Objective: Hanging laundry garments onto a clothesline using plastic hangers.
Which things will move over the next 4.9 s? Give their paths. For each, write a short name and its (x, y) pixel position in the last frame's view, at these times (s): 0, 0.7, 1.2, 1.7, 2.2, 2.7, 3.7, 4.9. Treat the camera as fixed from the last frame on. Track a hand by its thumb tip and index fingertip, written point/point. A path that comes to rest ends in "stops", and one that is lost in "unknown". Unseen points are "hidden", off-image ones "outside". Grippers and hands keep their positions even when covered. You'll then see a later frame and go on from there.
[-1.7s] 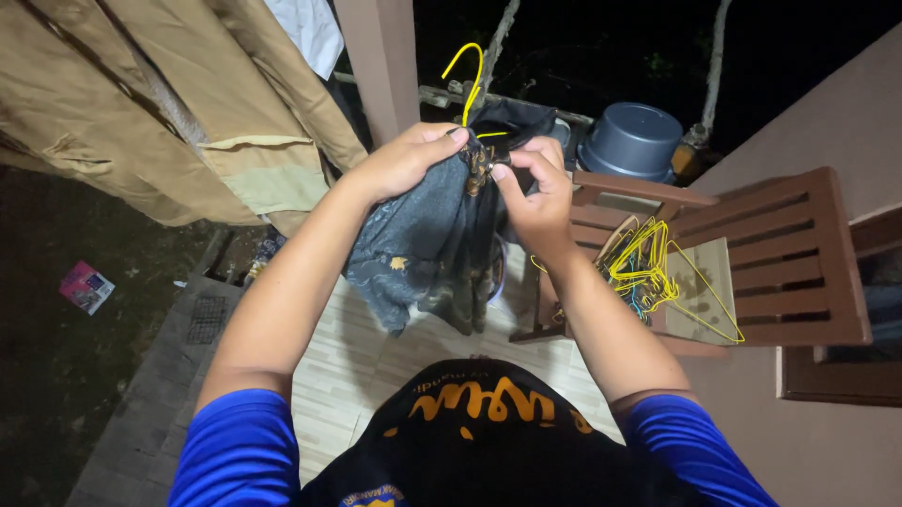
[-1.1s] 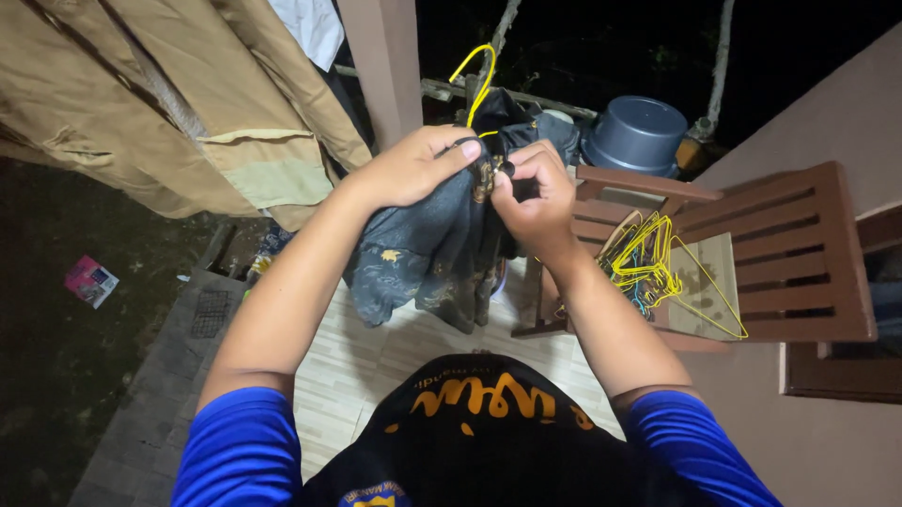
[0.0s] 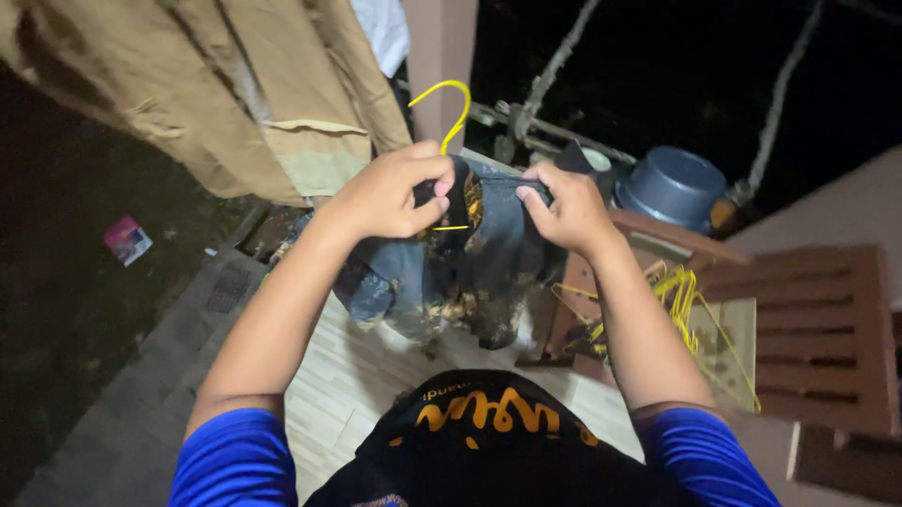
dark gray patterned shirt: (454, 253) (314, 232) (195, 202) (98, 97) (44, 40) (115, 76) (297, 387) (297, 387)
yellow hanger: (459, 121) (75, 68) outside outside outside outside hidden hidden
left hand: (439, 206)/(431, 192) (140, 140)/(121, 139) (25, 88)/outside outside outside outside (380, 260)/(378, 265) (423, 337)/(421, 334)
right hand: (522, 194)/(529, 186) (318, 132)/(308, 151) (164, 87)/(153, 108) outside outside outside (431, 240)/(440, 218) (470, 327)/(471, 326)

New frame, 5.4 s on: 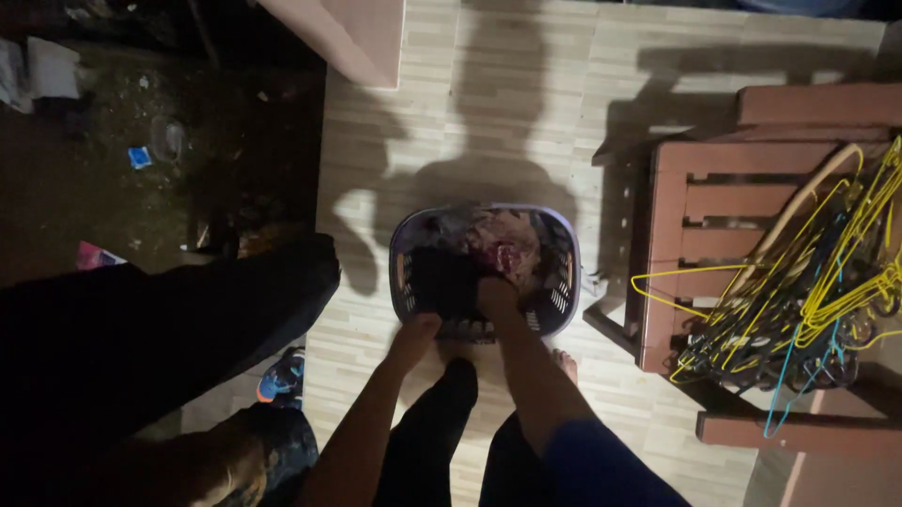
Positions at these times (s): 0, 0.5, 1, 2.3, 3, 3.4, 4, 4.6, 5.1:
left hand: (436, 327)/(435, 333) (434, 334)/(436, 333) (437, 303)/(457, 325) unknown
right hand: (463, 299)/(465, 261) (469, 315)/(472, 275) (466, 346)/(472, 348) outside outside outside outside outside outside

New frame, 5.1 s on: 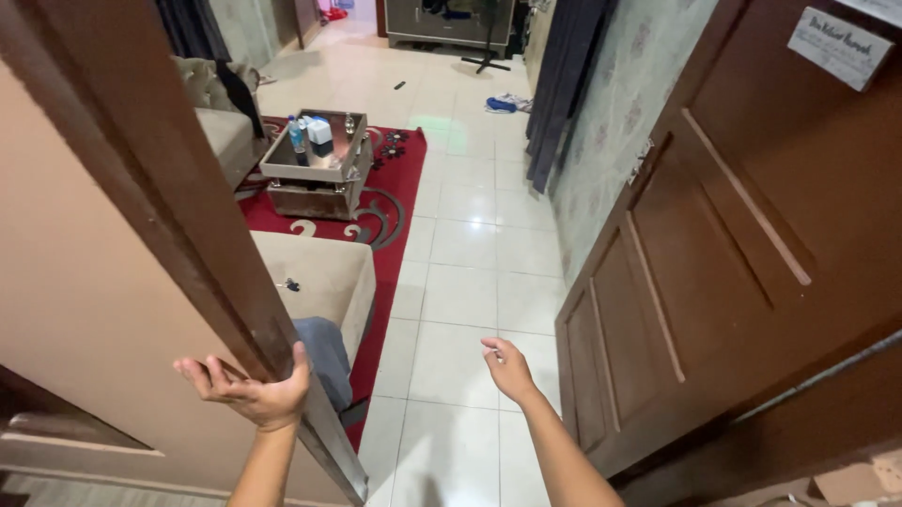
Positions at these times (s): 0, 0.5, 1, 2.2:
left hand: (297, 345)/(206, 361) (246, 360)/(157, 375) (237, 371)/(148, 390) (277, 340)/(251, 338)
right hand: (484, 351)/(482, 341) (478, 347)/(473, 339) (445, 351)/(438, 344) (296, 348)/(288, 348)

